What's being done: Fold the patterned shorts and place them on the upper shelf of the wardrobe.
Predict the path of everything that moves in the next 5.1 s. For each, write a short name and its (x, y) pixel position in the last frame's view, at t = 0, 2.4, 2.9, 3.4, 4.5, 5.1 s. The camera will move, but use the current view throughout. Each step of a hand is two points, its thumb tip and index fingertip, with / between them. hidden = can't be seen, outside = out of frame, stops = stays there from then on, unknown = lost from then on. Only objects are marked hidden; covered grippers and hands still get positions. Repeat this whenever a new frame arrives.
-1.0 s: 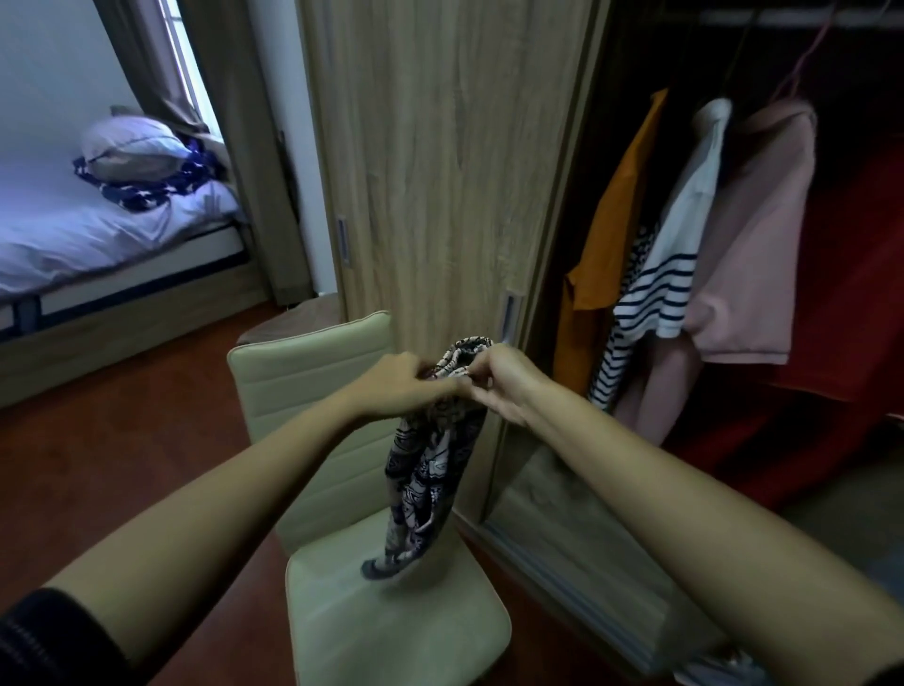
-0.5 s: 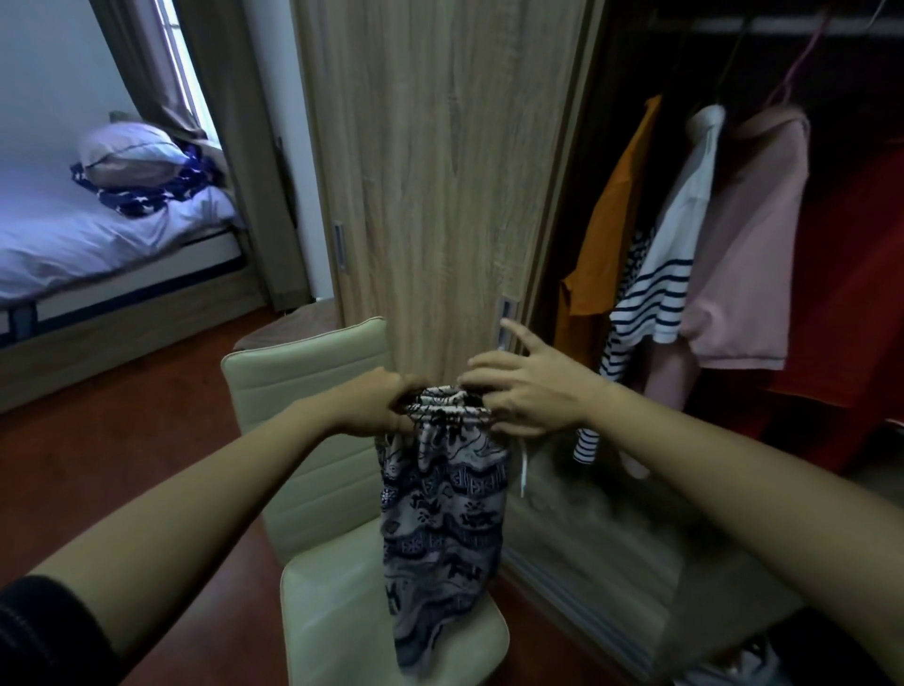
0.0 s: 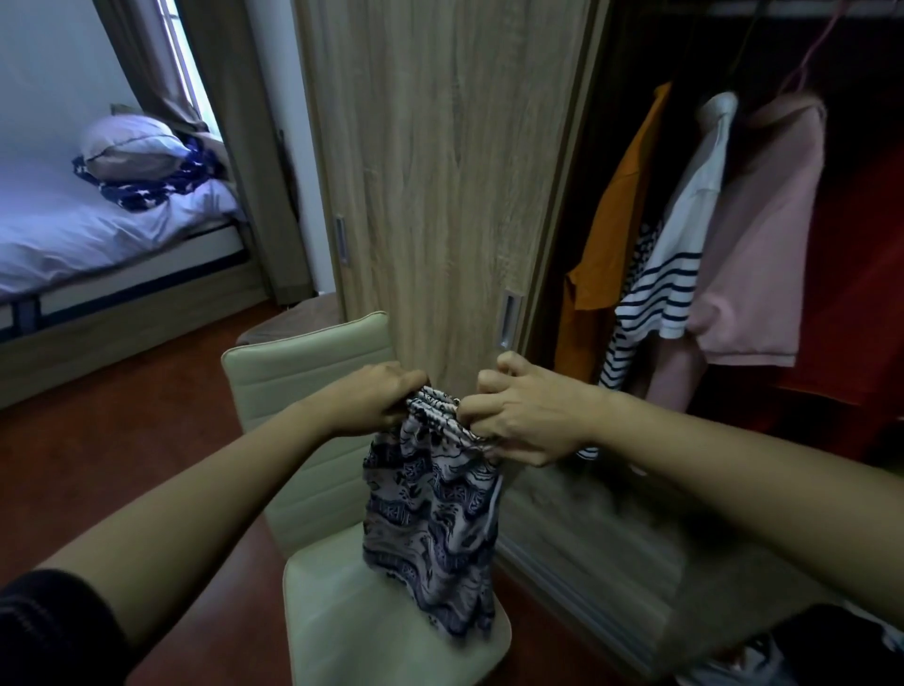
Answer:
patterned elephant-print shorts: (432, 509) hidden (341, 621) (361, 596) (380, 599) (381, 590)

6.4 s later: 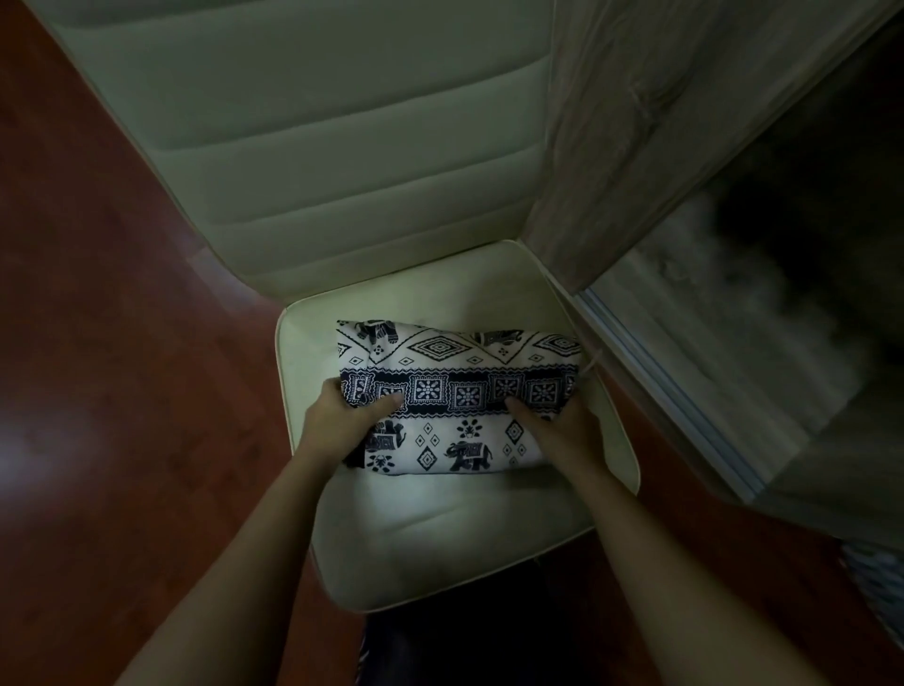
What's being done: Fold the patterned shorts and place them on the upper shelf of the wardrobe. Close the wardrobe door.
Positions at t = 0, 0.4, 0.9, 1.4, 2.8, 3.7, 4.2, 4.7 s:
patterned elephant-print shorts: (455, 397) (500, 323) hidden hidden hidden hidden hidden hidden
left hand: (401, 396)/(368, 388) (428, 291)/(394, 291) unknown
right hand: (509, 398)/(538, 385) (583, 318)/(613, 318) unknown

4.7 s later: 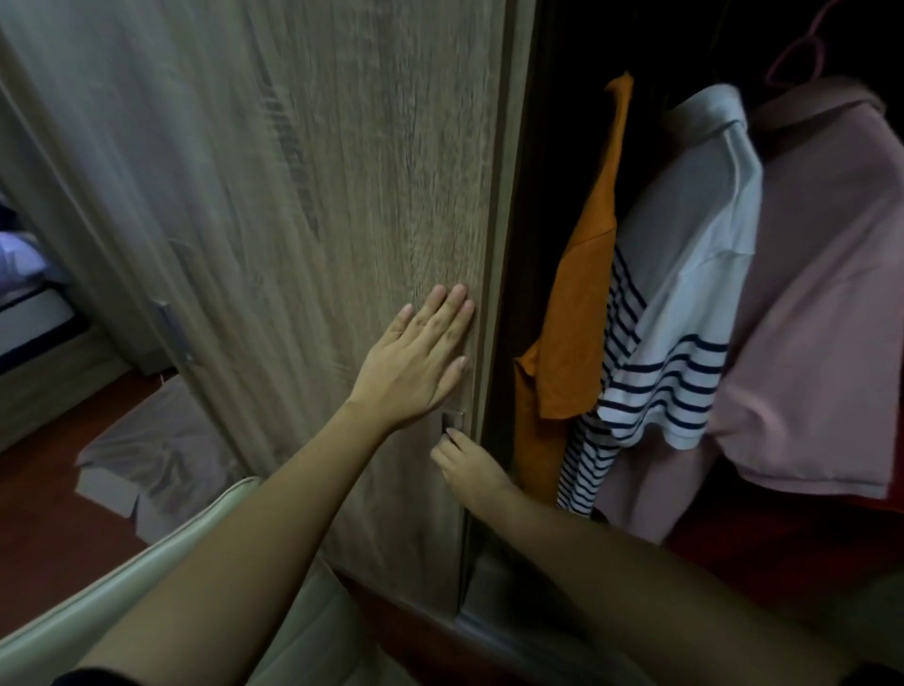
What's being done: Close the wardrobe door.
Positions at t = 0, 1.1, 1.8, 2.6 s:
wooden sliding wardrobe door: (304, 240) (691, 278) outside outside
left hand: (461, 353)/(466, 298) (886, 486)/outside outside outside
right hand: (455, 486)/(428, 450) (738, 601)/(715, 561) outside outside

